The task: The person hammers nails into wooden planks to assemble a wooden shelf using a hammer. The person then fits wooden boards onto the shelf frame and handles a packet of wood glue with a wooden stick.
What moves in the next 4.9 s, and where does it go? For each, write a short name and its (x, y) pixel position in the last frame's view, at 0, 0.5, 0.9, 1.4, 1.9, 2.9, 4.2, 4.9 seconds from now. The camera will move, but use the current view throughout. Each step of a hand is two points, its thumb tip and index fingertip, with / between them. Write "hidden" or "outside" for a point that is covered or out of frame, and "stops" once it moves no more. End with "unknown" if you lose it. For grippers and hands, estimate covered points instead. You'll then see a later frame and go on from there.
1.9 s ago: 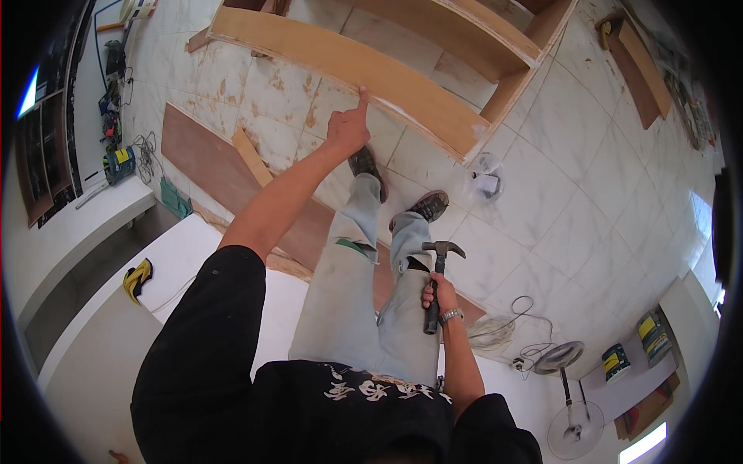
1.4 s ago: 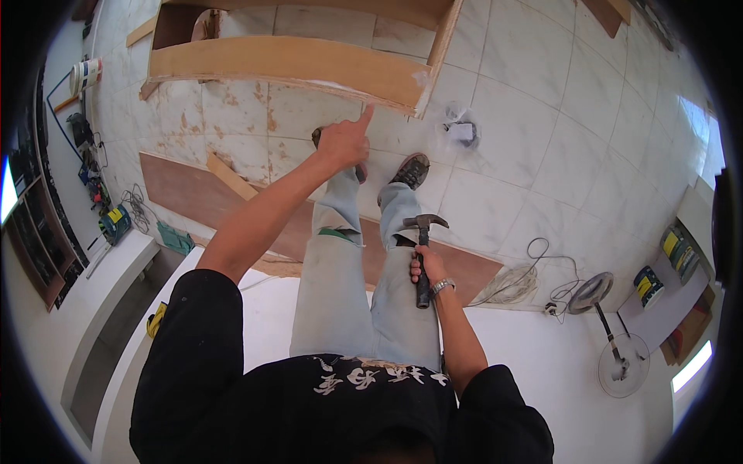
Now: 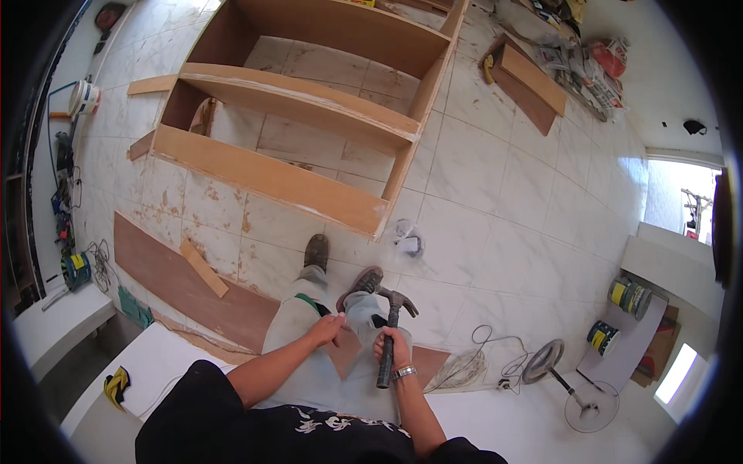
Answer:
claw hammer with black handle: (390, 334) (418, 332) (455, 330) (459, 341) (491, 295) (495, 128) (473, 102) (473, 102)
clear plastic bag of nails: (406, 241) (406, 241) (406, 241) (408, 244) (448, 183) (485, 76) stops
left hand: (342, 315)/(348, 331) (379, 334)/(376, 340) (418, 341)/(415, 353) (403, 240)/(392, 229) (463, 147)/(457, 146) (482, 110)/(484, 118) (542, 201)/(540, 208) (542, 315)/(535, 310)
right hand: (386, 328)/(385, 339) (408, 331)/(410, 339) (449, 327)/(451, 333) (455, 345)/(459, 351) (481, 297)/(484, 305) (518, 77)/(518, 83) (580, 157)/(581, 164) (561, 161)/(558, 163)

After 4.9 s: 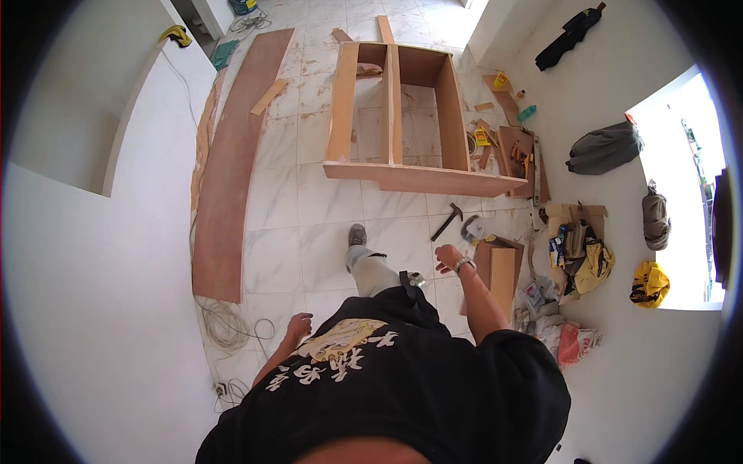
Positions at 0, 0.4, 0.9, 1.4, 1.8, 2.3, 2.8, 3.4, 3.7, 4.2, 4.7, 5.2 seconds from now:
claw hammer with black handle: (447, 222) (447, 222) (447, 222) (455, 223) (463, 226) (472, 284) (424, 226) (320, 128) (314, 108) (296, 78) (331, 15) outside
left hand: (311, 323)/(313, 319) (251, 290)/(252, 293) (257, 183)/(254, 188) (331, 231)/(330, 257) (321, 266)/(314, 271) (326, 313)/(326, 324) (289, 284)/(291, 281) (228, 268)/(230, 272) (190, 202)/(187, 208) (205, 56)/(204, 59) (233, 46)/(232, 50) outside
right hand: (436, 252)/(435, 257) (364, 208)/(369, 217) (407, 237)/(400, 243) (433, 247)/(440, 255) (452, 240)/(454, 245) (467, 310)/(469, 312) (427, 248)/(432, 249) (332, 155)/(337, 155) (323, 142)/(325, 142) (293, 124)/(294, 122) (326, 45)/(326, 47) (326, 15)/(322, 18)

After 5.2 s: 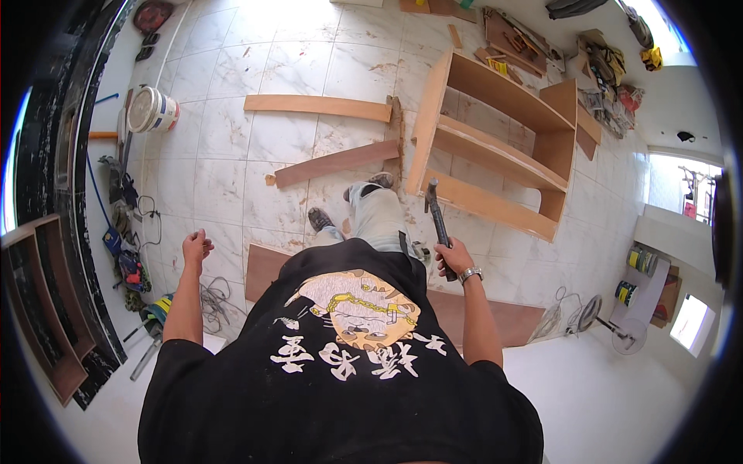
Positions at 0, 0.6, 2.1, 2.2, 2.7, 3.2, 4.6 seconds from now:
claw hammer with black handle: (440, 227) (407, 129) (399, 108) (400, 108) (398, 106) (399, 101) (404, 88)
left hand: (200, 229)/(203, 233) (238, 196)/(237, 196) (377, 122)/(381, 113) unknown
right hand: (437, 245)/(440, 252) (407, 135)/(410, 137) (404, 116)/(407, 113) (405, 116)/(408, 112) (405, 116)/(407, 110) (406, 102)/(406, 103) (415, 81)/(413, 88)

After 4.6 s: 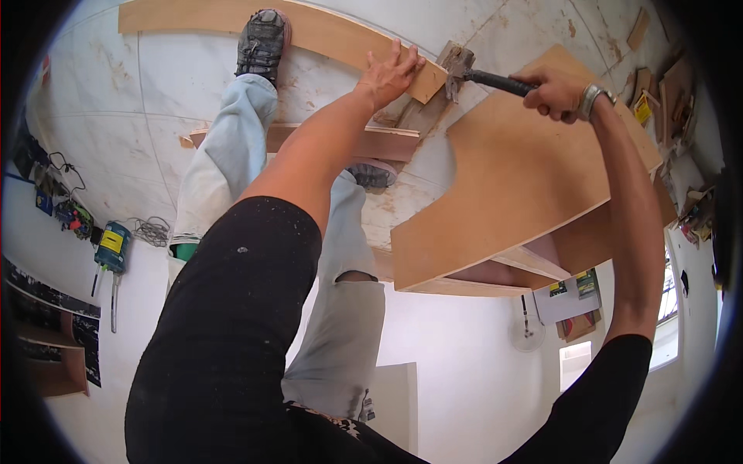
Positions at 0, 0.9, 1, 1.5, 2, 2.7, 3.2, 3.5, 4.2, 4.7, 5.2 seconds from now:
claw hammer with black handle: (497, 81) (322, 220) (324, 216) (330, 217) (343, 215) (359, 271) (360, 396) (354, 401) (407, 367) (427, 353) (474, 339)
long light plywood plank with nails: (300, 26) (300, 26) (300, 26) (300, 26) (352, 44) (398, 73) hidden hidden (481, 461) (518, 418) (529, 396)
left hand: (400, 78)/(421, 60) outside outside outside (370, 18)/(376, 15) (370, 72)/(368, 46) unknown
right hand: (535, 105)/(515, 91) (309, 270)/(310, 257) (314, 265)/(316, 255) (323, 277)/(324, 266) (324, 258)/(324, 253) (326, 298)/(325, 294) (335, 394)/(328, 389) (352, 395)/(345, 391) (356, 349)/(352, 348) (427, 351)/(424, 350) (475, 333)/(473, 333)

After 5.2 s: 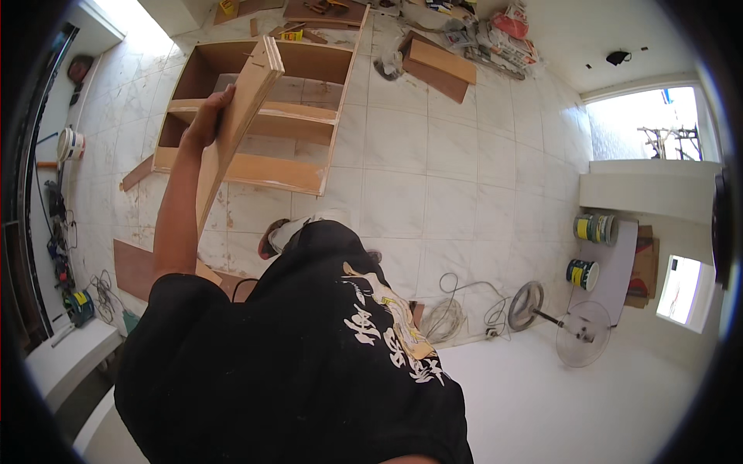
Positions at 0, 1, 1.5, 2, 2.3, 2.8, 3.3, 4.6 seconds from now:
claw hammer with black handle: (291, 264) (347, 99) (311, 124) (328, 107) stops
long light plywood plank with nails: (236, 125) (348, 252) (477, 230) (459, 184) (510, 101) (541, 65) (579, 41) (590, 54)
left hand: (230, 80)/(247, 92) (312, 288)/(322, 274) (454, 241)/(458, 231) (437, 225)/(438, 212) (454, 134)/(436, 134) (468, 89)/(429, 73) (464, 72)/(431, 54) (484, 88)/(449, 69)
right hand: (398, 330)/(398, 333) (367, 102)/(366, 98) (338, 125)/(331, 118) (321, 9)/(334, 18) outside (547, 72)/(520, 28) (532, 49)/(511, 14) (545, 65)/(551, 48)

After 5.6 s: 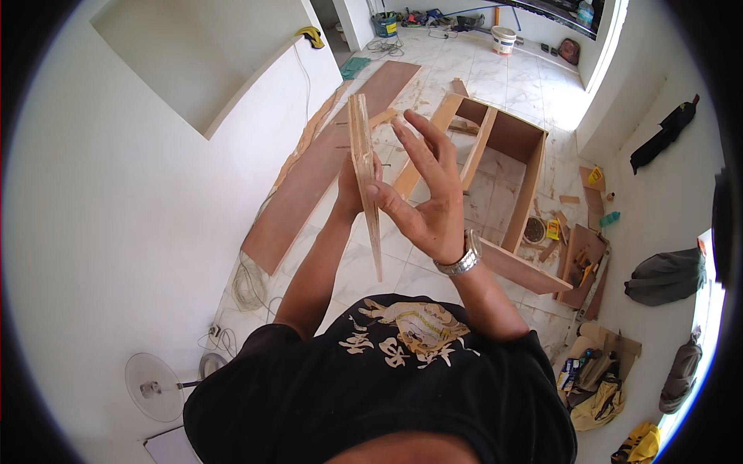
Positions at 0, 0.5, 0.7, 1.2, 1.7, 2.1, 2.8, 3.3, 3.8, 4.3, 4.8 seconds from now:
long light plywood plank with nails: (366, 174) (344, 171) (300, 169) (332, 170) (330, 189) (321, 211) (323, 260) (327, 256) (324, 257) (337, 266) (359, 264)
left hand: (351, 160)/(384, 165) (321, 143)/(347, 153) (281, 127)/(300, 144) (285, 148)/(317, 142) (319, 197)/(315, 197) (331, 206)/(323, 206) (341, 258)/(327, 242) (334, 257)/(329, 243) (331, 255)/(332, 245) (341, 262)/(339, 253) (353, 255)/(349, 252)
right hand: (375, 189)/(398, 127) (429, 205)/(429, 194) (470, 226)/(478, 232) (424, 207)/(437, 209) (385, 183)/(388, 157) (352, 163)/(341, 153) (371, 281)/(325, 223) (373, 258)/(328, 228) (359, 260)/(314, 205) (383, 264)/(330, 243) (383, 245)/(353, 228)

